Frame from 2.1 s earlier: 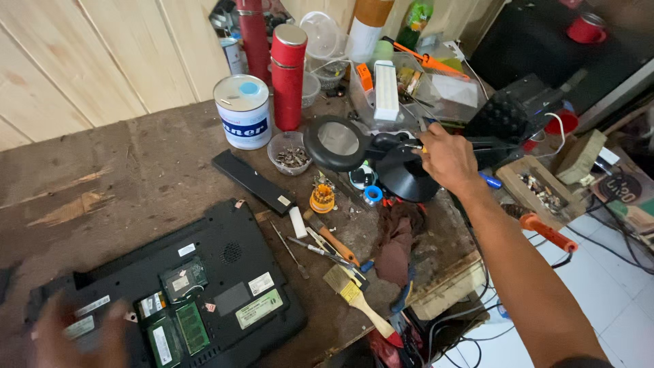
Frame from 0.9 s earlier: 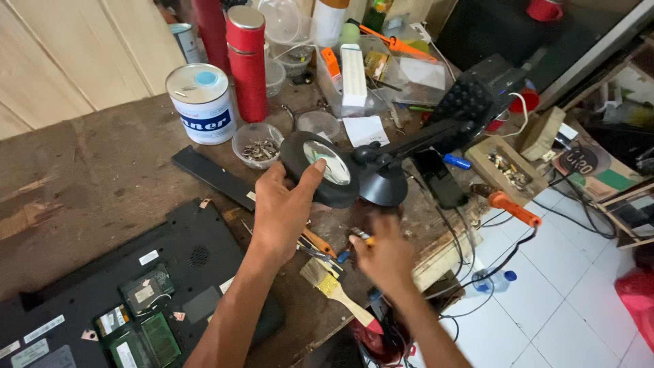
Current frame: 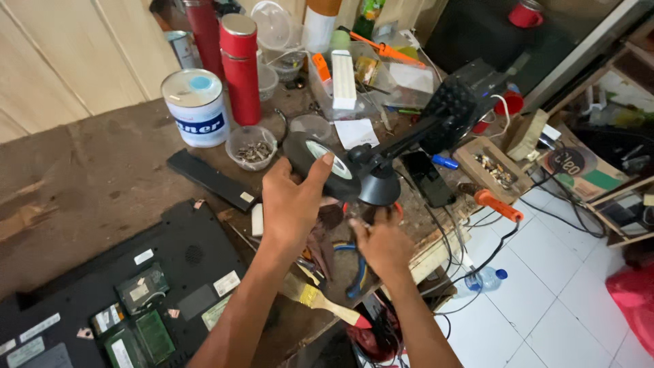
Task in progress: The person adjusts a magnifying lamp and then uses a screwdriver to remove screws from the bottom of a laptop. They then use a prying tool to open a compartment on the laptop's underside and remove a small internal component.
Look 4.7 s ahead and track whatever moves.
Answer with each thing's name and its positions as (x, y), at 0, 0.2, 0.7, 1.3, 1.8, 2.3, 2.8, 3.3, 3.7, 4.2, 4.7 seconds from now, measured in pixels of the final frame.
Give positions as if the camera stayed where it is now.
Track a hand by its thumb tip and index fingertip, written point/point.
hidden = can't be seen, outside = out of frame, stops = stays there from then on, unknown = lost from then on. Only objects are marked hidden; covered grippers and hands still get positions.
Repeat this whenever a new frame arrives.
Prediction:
black magnifying lamp: (360, 166) (362, 164) (361, 169) (357, 173) (353, 170) (358, 172) (362, 169) (356, 175) (351, 178) stops
red and yellow screwdriver: (377, 223) (381, 220) (390, 210) (456, 232) (394, 46) (351, 227) (335, 217) (429, 63) (408, 238) (439, 285) (407, 56)
red-handled cutters: (393, 210) (393, 210) (399, 218) (435, 235) (371, 59) (361, 65) stops
small blue spool: hidden hidden hidden hidden hidden hidden hidden (409, 53) (376, 82) (376, 82) hidden
blue and yellow pliers: (356, 268) (356, 268) (356, 268) (356, 268) (356, 268) (356, 268) (356, 268) (356, 268) (356, 268) (400, 249) (379, 67)
left hand: (324, 159)/(318, 173) (320, 154)/(313, 169) (328, 166)/(318, 179) (307, 187)/(305, 202) (319, 184)/(313, 192) (317, 172)/(314, 190) (329, 168)/(319, 185) (315, 194)/(284, 220) (310, 195)/(276, 221) (308, 199)/(292, 218) (310, 198)/(278, 222)
right hand: (352, 224)/(375, 213) (377, 232)/(384, 230) (363, 214)/(406, 207) (436, 238)/(435, 219) (379, 50)/(398, 33) (350, 229)/(350, 229) (331, 223)/(330, 218) (407, 64)/(410, 63) (394, 243)/(388, 214) (429, 283)/(417, 273) (390, 58)/(403, 64)

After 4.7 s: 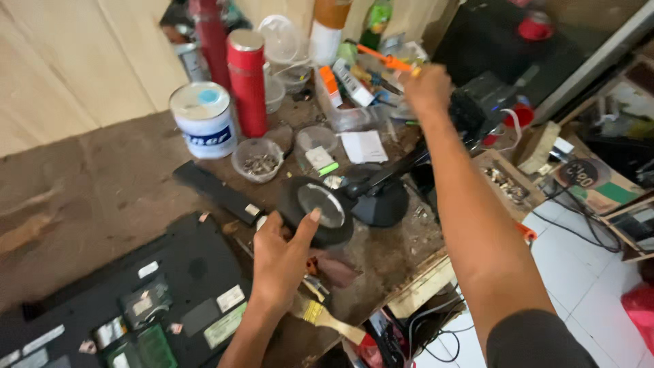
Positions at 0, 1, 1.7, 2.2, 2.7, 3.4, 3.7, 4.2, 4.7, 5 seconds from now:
black magnifying lamp: (356, 192) (358, 177) (351, 182) (355, 189) (351, 191) (352, 197) stops
red and yellow screwdriver: (414, 72) (388, 205) (399, 216) (395, 217) (401, 217) (492, 330) (468, 328) (468, 350) hidden hidden
black lamp power cable: hidden hidden hidden hidden hidden (458, 298) (453, 315) (444, 352) (456, 362) outside
left hand: (314, 216)/(282, 240) (333, 139)/(310, 175) (319, 164)/(303, 161) (306, 180)/(298, 178) (301, 205)/(291, 179) (291, 240)/(272, 210) (308, 301)/(289, 268) outside/(436, 366) (438, 362)/outside (446, 356)/outside
right hand: (397, 73)/(409, 80) (364, 200)/(395, 195) (374, 216)/(399, 191) (368, 220)/(382, 194) (374, 217)/(388, 194) (480, 312)/(477, 307) (458, 321)/(458, 312) (444, 340)/(442, 349) (466, 341)/(457, 351) outside

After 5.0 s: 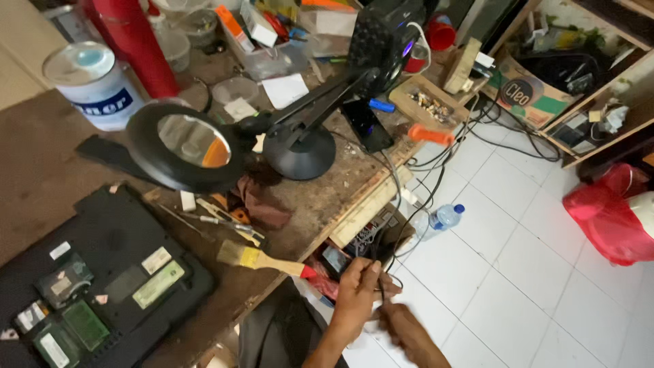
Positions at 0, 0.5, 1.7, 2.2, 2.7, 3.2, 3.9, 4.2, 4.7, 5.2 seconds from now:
black magnifying lamp: (253, 131) (253, 131) (253, 131) (253, 131) (253, 131) (241, 132) (237, 140) (242, 144) stops
red and yellow screwdriver: hidden hidden hidden hidden (343, 198) (307, 192) (251, 183) (270, 202) (252, 243) (131, 307)
black lamp power cable: (382, 291) (408, 308) (378, 224) (380, 218) hidden hidden hidden hidden hidden hidden
black laptop: (87, 281) (87, 281) (87, 281) (87, 281) (87, 281) (87, 281) (87, 281) (87, 281) (66, 327) (63, 332)
left hand: (377, 265)/(380, 275) (341, 267)/(340, 275) (317, 340)/(318, 337) unknown
right hand: (386, 296)/(372, 318) (471, 307)/(480, 306) (368, 230)/(368, 237) (370, 223)/(374, 236) (321, 190)/(332, 167) (220, 168)/(236, 146) (218, 171)/(230, 143) (232, 200)/(263, 146) (228, 256)/(245, 228) (118, 320)/(133, 308)

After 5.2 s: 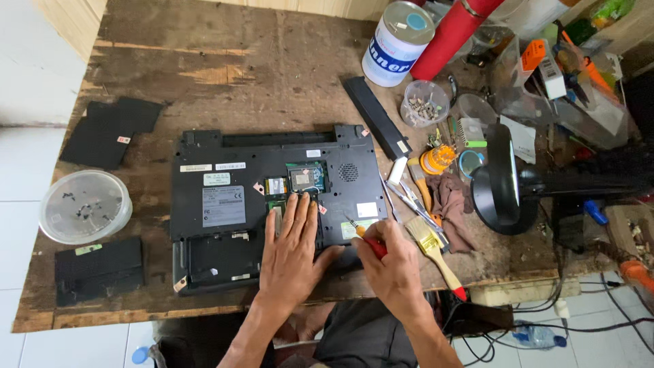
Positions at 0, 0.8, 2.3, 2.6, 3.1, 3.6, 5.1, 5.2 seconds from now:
red and yellow screwdriver: (370, 241) (348, 231) (343, 220) (341, 220) (339, 224) (346, 222) hidden hidden
right hand: (356, 242)/(371, 243) (342, 236)/(342, 221) (335, 224)/(329, 205) (338, 230)/(328, 205) (320, 225)/(324, 203) (332, 222)/(328, 204) (328, 229)/(320, 220) (329, 229)/(322, 220)

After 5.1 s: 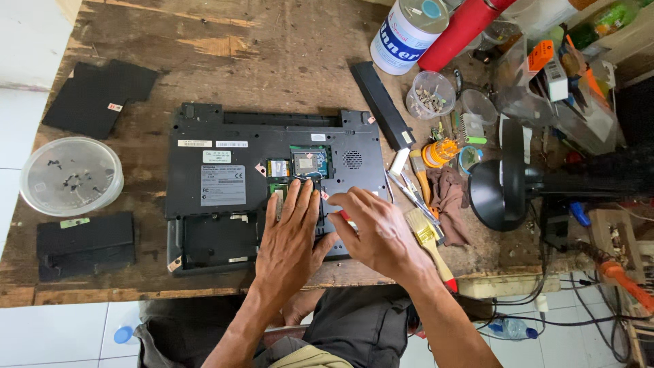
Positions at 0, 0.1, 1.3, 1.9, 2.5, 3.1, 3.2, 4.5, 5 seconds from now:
red and yellow screwdriver: hidden hidden (343, 206) (353, 200) (347, 202) (349, 205) (355, 202) (384, 205) (400, 171)
black laptop: (276, 188) (276, 187) (276, 187) (275, 187) (275, 188) (275, 188) (275, 188) (280, 183) (297, 167)
left hand: (338, 236)/(318, 195) (338, 234)/(318, 195) (337, 232)/(318, 195) (338, 231)/(318, 194) (337, 232)/(317, 195) (338, 233)/(319, 195) (337, 234)/(318, 196) (196, 180)/(165, 177) (197, 187)/(199, 182)
right hand: (334, 214)/(326, 204) (335, 214)/(328, 204) (340, 214)/(334, 196) (338, 200)/(338, 198) (328, 208)/(336, 186) (344, 210)/(334, 190) (348, 207)/(344, 181) (374, 220)/(381, 202) (394, 181)/(395, 163)

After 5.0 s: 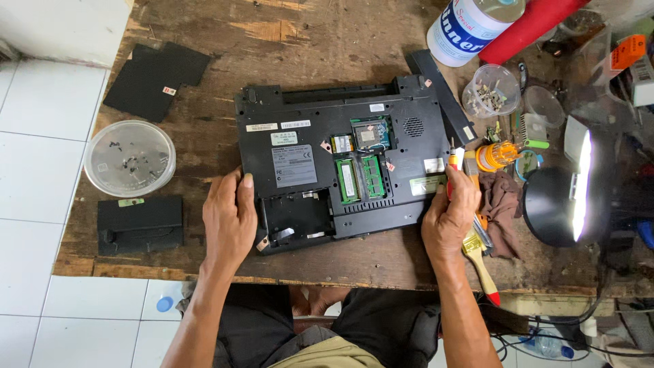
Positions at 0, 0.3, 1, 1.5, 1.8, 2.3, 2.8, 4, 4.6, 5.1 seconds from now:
red and yellow screwdriver: (452, 176) (448, 195) (272, 200) (431, 209) (460, 212) (471, 210) (474, 208) (483, 214) (474, 221) hidden
left hand: (243, 178)/(244, 172) (234, 191)/(241, 171) (236, 192)/(247, 178) (254, 182)/(240, 163) (260, 214)/(245, 199) (360, 248)/(341, 205) (392, 236)/(377, 192) (394, 236)/(379, 194) (394, 237)/(379, 197) (384, 231)/(380, 197)
right hand: (444, 186)/(448, 167) (446, 196)/(451, 184) (265, 208)/(261, 196) (422, 213)/(424, 190) (443, 202)/(460, 192) (443, 205)/(459, 203) (442, 202)/(458, 202) (453, 208)/(460, 202) (450, 214)/(462, 202) (413, 237)/(401, 206)

